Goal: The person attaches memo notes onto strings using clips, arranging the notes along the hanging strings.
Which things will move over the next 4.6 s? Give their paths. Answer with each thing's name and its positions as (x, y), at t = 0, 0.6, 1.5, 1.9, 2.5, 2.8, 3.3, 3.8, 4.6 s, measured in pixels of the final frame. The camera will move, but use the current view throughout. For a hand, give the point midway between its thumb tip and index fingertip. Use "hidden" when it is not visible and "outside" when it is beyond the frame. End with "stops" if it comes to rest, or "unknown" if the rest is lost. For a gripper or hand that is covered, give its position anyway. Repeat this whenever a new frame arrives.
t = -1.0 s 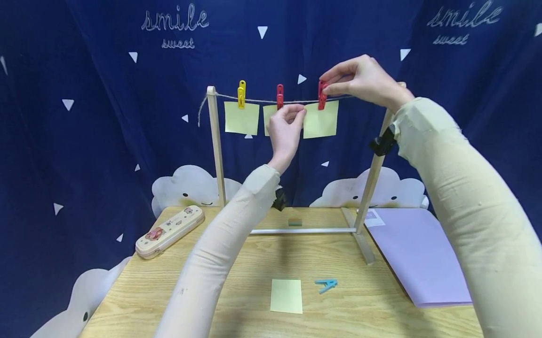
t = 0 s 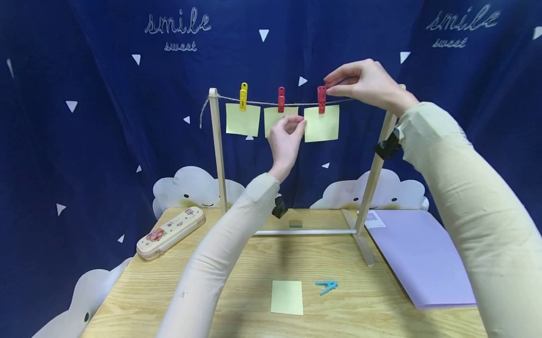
yellow memo note: (287, 297) (287, 297) (287, 297) (287, 297) (287, 297) (287, 297) (288, 293) (286, 295) (286, 285)
blue clothespin: (328, 285) (328, 285) (328, 285) (328, 285) (328, 285) (325, 284) (325, 283) (324, 284) (325, 271)
left hand: (307, 120) (302, 140) (292, 217) (282, 251) (277, 279) (277, 283) (278, 283) (276, 283) (278, 269)
right hand: (329, 87) (348, 113) (341, 219) (334, 252) (328, 273) (326, 279) (323, 284) (321, 287) (323, 271)

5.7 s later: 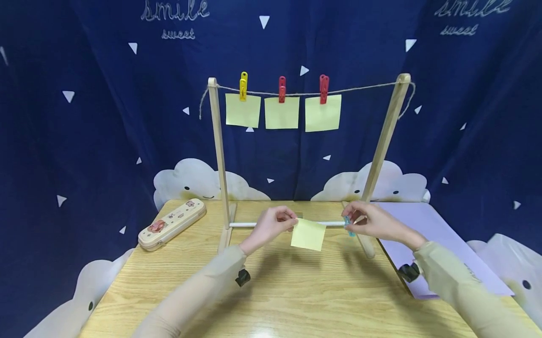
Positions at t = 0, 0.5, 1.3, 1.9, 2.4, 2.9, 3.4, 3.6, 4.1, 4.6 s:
yellow memo note: (308, 235) (333, 195) (369, 134) (372, 122) (369, 120) (367, 121) (365, 119) (365, 116) stops
blue clothespin: (349, 225) (374, 177) (396, 98) (386, 70) (374, 76) (369, 81) (370, 81) (370, 83) stops
left hand: (299, 221) (322, 182) (356, 122) (360, 107) (356, 105) (354, 105) (352, 103) (352, 102) stops
right hand: (346, 223) (374, 174) (403, 94) (394, 65) (380, 69) (374, 73) stops

